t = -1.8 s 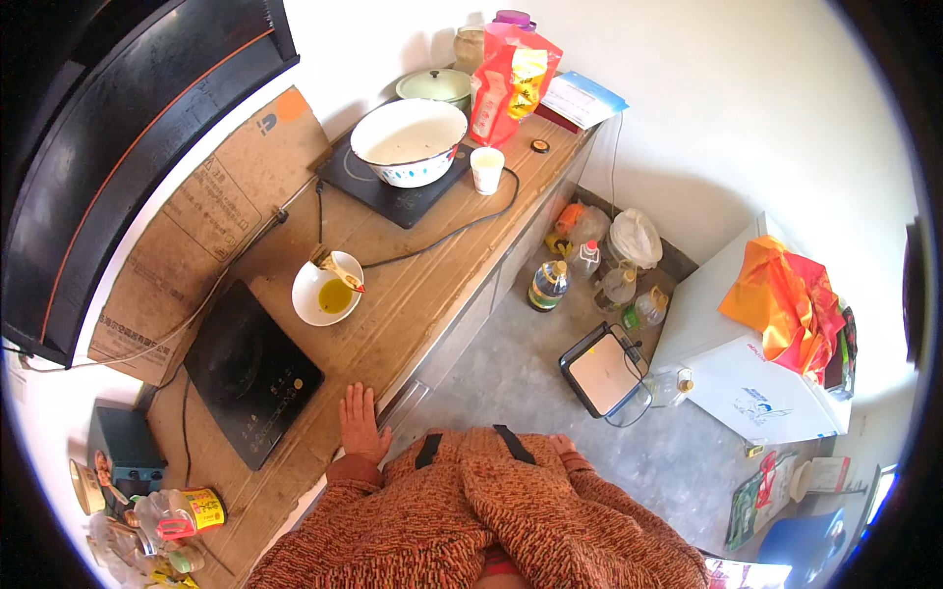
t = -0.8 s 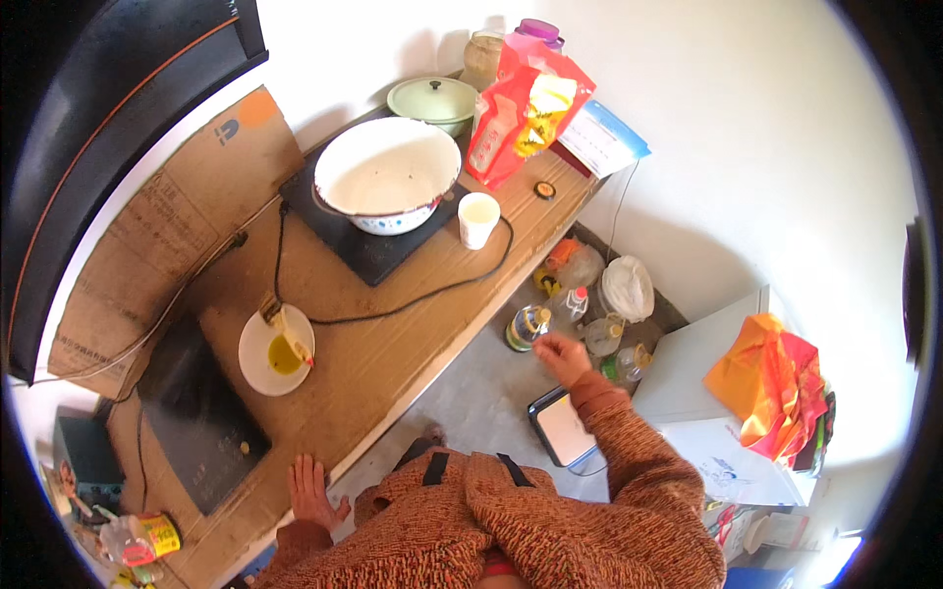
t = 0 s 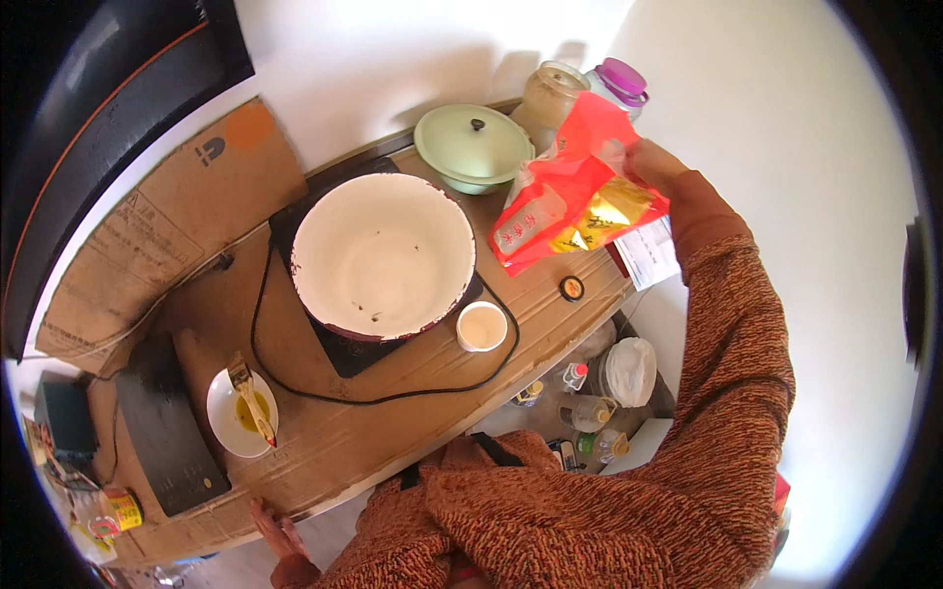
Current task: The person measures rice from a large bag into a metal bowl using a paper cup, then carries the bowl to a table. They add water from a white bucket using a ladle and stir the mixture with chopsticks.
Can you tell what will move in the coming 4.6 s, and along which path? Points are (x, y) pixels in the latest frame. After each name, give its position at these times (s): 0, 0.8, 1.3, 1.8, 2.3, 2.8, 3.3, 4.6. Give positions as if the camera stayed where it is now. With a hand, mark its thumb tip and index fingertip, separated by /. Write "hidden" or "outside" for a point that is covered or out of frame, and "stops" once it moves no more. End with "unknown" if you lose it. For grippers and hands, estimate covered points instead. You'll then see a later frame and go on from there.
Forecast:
left hand: (281, 517)/(261, 502) (273, 494)/(267, 496) (271, 494)/(263, 500) (270, 494)/(261, 498) (265, 491)/(254, 495) (271, 491)/(260, 492) (294, 522)/(284, 525) outside
right hand: (615, 156)/(607, 158) (615, 152)/(607, 154) (600, 148)/(593, 150) (605, 148)/(600, 153) (640, 111)/(639, 123) (590, 75)/(599, 100) (138, 374)/(157, 427) unknown

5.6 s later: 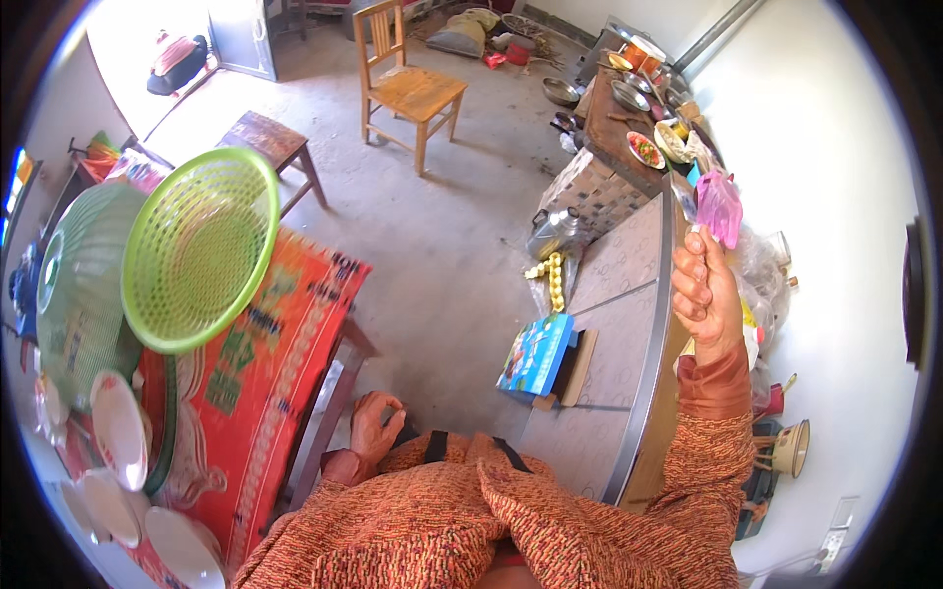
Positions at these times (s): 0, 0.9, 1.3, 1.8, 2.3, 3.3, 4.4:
left hand: (400, 415)/(395, 408) (434, 204)/(431, 198) (458, 112)/(457, 105) (491, 62)/(492, 58) (447, 87)/(445, 87) (473, 59)/(473, 61) (517, 39)/(516, 40)
right hand: (706, 230)/(700, 249) (642, 76)/(640, 83) (642, 52)/(638, 54) (629, 44)/(626, 47) (635, 46)/(632, 46) (638, 62)/(634, 61) (644, 94)/(644, 97)

